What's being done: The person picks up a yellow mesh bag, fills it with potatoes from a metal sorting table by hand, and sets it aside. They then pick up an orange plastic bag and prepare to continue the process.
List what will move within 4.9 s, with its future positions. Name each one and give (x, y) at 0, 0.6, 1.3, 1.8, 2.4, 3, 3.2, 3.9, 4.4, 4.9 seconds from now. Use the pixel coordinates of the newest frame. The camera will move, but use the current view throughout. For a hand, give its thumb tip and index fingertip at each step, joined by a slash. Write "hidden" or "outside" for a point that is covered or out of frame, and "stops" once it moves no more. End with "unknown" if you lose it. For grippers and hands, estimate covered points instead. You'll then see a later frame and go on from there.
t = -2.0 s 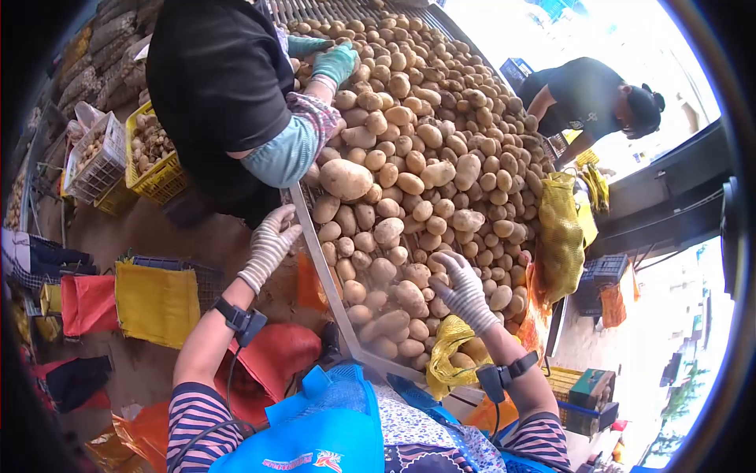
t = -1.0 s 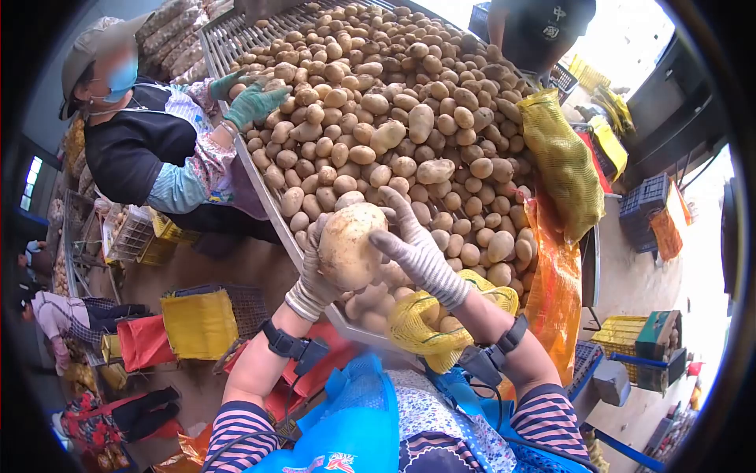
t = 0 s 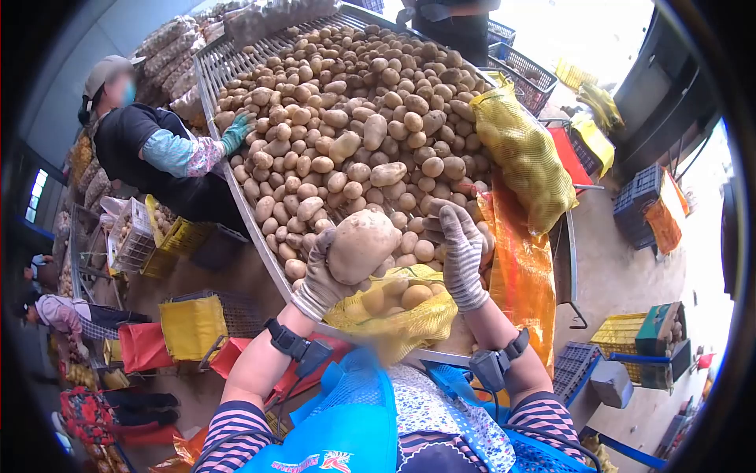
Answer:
yellow mesh bag: (393, 310) (393, 310) (397, 317) (400, 305) (405, 314) (394, 310) (371, 295) (383, 292) (377, 298) (369, 285)
very large potato: (361, 246) (377, 261) (391, 271) (390, 287) (392, 302) (377, 290) (339, 271) (346, 262) (350, 257) (354, 251)
brown potato: hidden hidden hidden hidden hidden hidden hidden (333, 169) (356, 262) (325, 268)
left hand: (323, 223)/(375, 222) (349, 236)/(386, 245) (354, 296)/(354, 277) (352, 266)/(373, 268) (332, 284)/(365, 280) (327, 278)/(350, 278) (309, 257)/(332, 257) (326, 248)/(342, 252) (319, 241)/(344, 243) (310, 244)/(329, 248)
right hand: (445, 210)/(430, 205) (399, 236)/(386, 224) (412, 291)/(385, 252) (389, 313)/(407, 268) (645, 216)/(663, 218) (427, 279)/(420, 265) (386, 239)/(388, 230) (330, 156)/(332, 165) (359, 277)/(357, 244) (312, 181)/(320, 170)

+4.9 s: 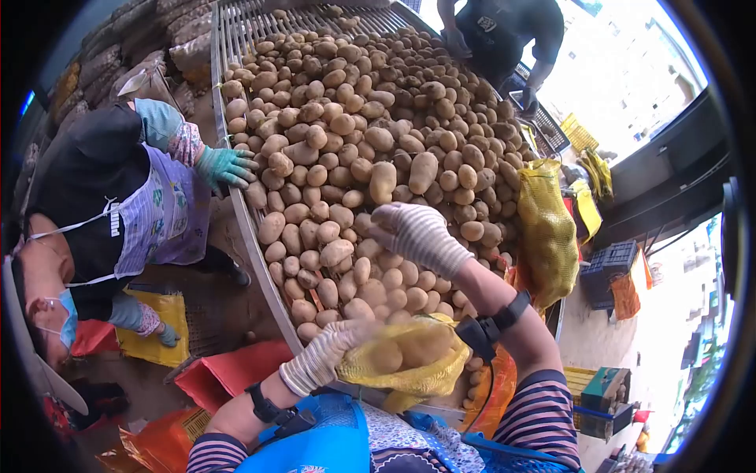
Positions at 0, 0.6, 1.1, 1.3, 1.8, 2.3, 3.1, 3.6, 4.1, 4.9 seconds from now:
yellow mesh bag: (405, 358) (394, 325) (396, 331) (403, 335) (422, 372) (422, 380) (383, 345) (380, 350) (404, 369) (368, 364)
very large potato: (423, 345) (409, 323) (416, 320) (417, 323) hidden hidden hidden hidden hidden hidden
brown potato: (384, 356) (371, 331) (373, 329) (377, 331) (407, 361) (407, 371) hidden hidden hidden hidden
brown potato: hidden hidden (365, 149) (390, 172) (444, 336) (429, 362) hidden hidden hidden hidden
brown potato: hidden hidden hidden hidden hidden hidden hidden (336, 186) (388, 249) hidden
brown potato: (255, 195) (255, 195) (255, 195) (255, 195) (255, 195) (255, 195) (255, 195) (255, 195) (255, 195) (270, 230)
left hand: (368, 326)/(385, 329) (368, 314)/(383, 320) (366, 315)/(380, 318) (368, 314)/(383, 317) (386, 327)/(406, 326) (381, 339)/(399, 336) (370, 355)/(383, 351) (361, 358)/(376, 355) (360, 362)/(374, 357) (361, 365)/(374, 358)
right hand: (372, 239)/(381, 224) (368, 129)/(376, 113) (352, 129)/(359, 111) (391, 143)/(392, 143) (476, 314)/(432, 329) (438, 377)/(430, 343) (323, 181)/(334, 165) (326, 198)/(337, 174) (405, 262)/(390, 221) (275, 233)/(261, 214)

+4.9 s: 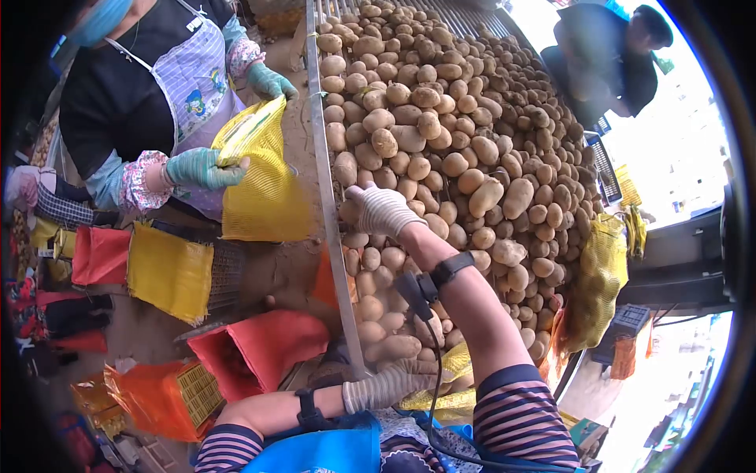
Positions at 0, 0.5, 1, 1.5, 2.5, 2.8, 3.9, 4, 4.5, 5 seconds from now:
yellow mesh bag: (446, 384) (475, 419) (505, 452) (493, 437) (528, 406) (537, 371) (509, 344) (510, 343) (539, 395) (512, 406)
brown potato: (351, 210) (497, 291) (462, 398) (436, 396) hidden hidden hidden hidden hidden hidden
large damaged potato: hidden hidden hidden hidden hidden hidden (511, 202) (518, 190) (565, 266) (539, 354)
left hand: (443, 385)/(451, 378) (442, 382)/(449, 374) (473, 398)/(483, 389) (455, 413)/(463, 402) (506, 415)/(504, 412) (516, 369)/(512, 370) (486, 334)/(491, 335) (483, 330)/(488, 329) (502, 366)/(509, 364) (460, 405)/(468, 390)
right hand: (363, 219)/(351, 193) (536, 293)/(497, 293) (459, 429)/(488, 406) (503, 378)/(511, 378) (558, 283)/(561, 267) (546, 269)/(556, 256) (519, 215)/(508, 191) (517, 204)/(519, 180) (581, 275)/(580, 244) (558, 356)/(555, 348)

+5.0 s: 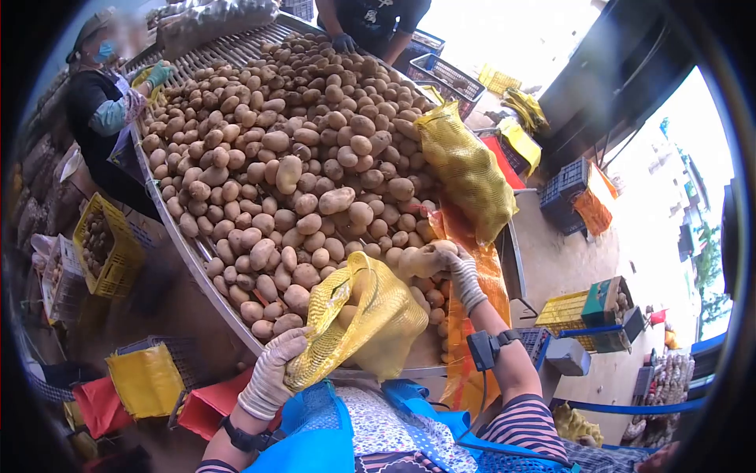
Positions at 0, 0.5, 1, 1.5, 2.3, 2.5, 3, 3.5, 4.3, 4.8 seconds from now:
yellow mesh bag: (360, 319) (353, 318) (332, 339) (289, 315) (327, 291) (336, 290) (330, 279) (342, 308) stops
large damaged potato: (423, 261) (366, 238) (288, 298) (104, 307) hidden hidden hidden hidden hidden hidden
brown potato: (275, 141) (275, 141) hidden hidden hidden hidden (260, 141) (287, 225) (365, 217) (315, 232)
left hand: (299, 340)/(311, 326) (285, 329)/(298, 317) (246, 310)/(256, 287) (101, 310)/(105, 303) (248, 178)/(252, 165) (264, 146)/(266, 133) (256, 132)/(272, 134) (267, 193)/(306, 215) (278, 264)/(255, 238) (302, 211)/(307, 200)
right hand: (442, 250)/(441, 246) (395, 222)/(378, 215) (301, 277)/(286, 257) (252, 287)/(245, 261) (339, 250)/(338, 233) (356, 253)/(357, 236) (350, 237)/(349, 220) (309, 190)/(302, 193) (391, 204)/(354, 206) (336, 205)/(303, 223)

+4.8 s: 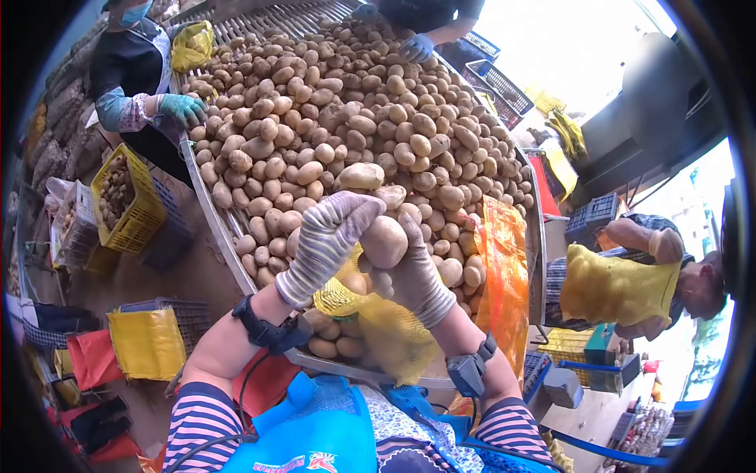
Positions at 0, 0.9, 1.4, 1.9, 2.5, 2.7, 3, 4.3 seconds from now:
yellow mesh bag: (380, 322) (399, 327) (383, 306) (396, 315) stops
orange plastic bag: (503, 272) (503, 272) (519, 280) (536, 338) (531, 466) (532, 465) (545, 461) (556, 398)
brown potato: (383, 240) (399, 332) (355, 294) hidden hidden hidden hidden hidden
left hand: (376, 216)/(380, 203) (352, 324)/(365, 306) (300, 278)/(306, 270) (485, 341)/(479, 311) outside outside (551, 455)/(545, 451) (526, 401)/(522, 401)
right hand: (408, 214)/(367, 224) (456, 305)/(454, 294) (479, 253)/(501, 241) (508, 333)/(507, 328) outside outside (558, 463)/(553, 460) (580, 386)/(577, 384)

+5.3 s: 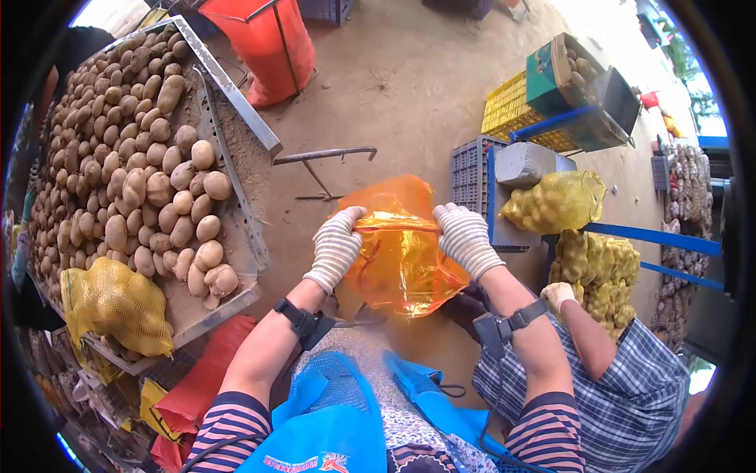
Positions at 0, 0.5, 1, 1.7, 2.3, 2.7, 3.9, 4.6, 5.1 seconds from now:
orange plastic bag: (399, 246) (367, 259) (342, 223) (362, 242) (374, 272) (353, 241) (348, 232) (363, 308) (357, 275)
left hand: (352, 231)/(361, 213) (313, 259)/(318, 241) (309, 239)/(313, 221) (328, 246)/(313, 220) (330, 254)/(337, 223) (293, 227)/(293, 210) (299, 210)/(290, 196) (322, 357)/(315, 332) (322, 316)/(313, 309)
right hand: (441, 229)/(440, 217) (403, 221)/(390, 211) (368, 159)/(354, 159) (396, 216)/(387, 205) (384, 253)/(381, 222) (392, 200)/(384, 171) (385, 195)/(381, 190) (421, 347)/(423, 327) (408, 307)/(417, 297)

